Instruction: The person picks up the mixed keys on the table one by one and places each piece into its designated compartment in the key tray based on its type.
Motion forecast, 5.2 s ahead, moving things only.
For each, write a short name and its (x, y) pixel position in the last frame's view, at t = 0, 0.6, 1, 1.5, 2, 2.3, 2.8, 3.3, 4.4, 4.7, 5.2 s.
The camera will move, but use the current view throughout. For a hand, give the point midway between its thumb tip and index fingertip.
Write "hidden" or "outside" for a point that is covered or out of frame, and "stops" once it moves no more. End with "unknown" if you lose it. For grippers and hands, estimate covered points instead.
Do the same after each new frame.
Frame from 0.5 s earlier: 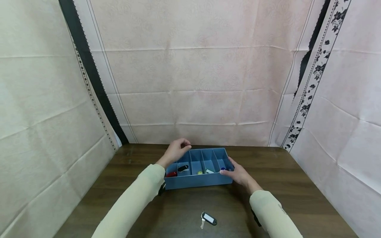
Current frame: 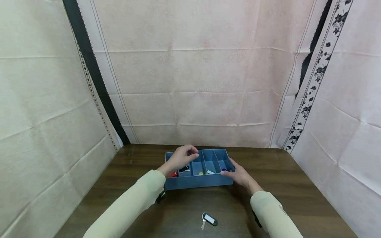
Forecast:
key with black tag: (208, 219) (208, 219) (208, 219) (208, 219) (208, 219) (208, 219) (209, 220) (209, 220) (210, 220) (209, 219) (206, 212)
left hand: (197, 155) (201, 174) (203, 193) (202, 209) (203, 216) (203, 216) (204, 212) (205, 213) (204, 212) (204, 210) (203, 203)

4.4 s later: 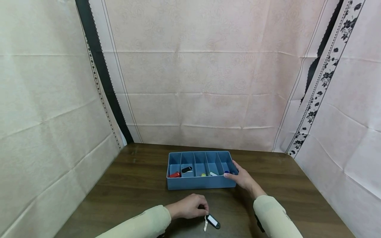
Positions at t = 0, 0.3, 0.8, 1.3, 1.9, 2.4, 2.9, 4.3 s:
key with black tag: (212, 221) (212, 221) (209, 213) (204, 206) (202, 198) (201, 193) (198, 184) hidden
left hand: (206, 214) (206, 211) (206, 204) (205, 198) (203, 191) (201, 187) (198, 177) unknown

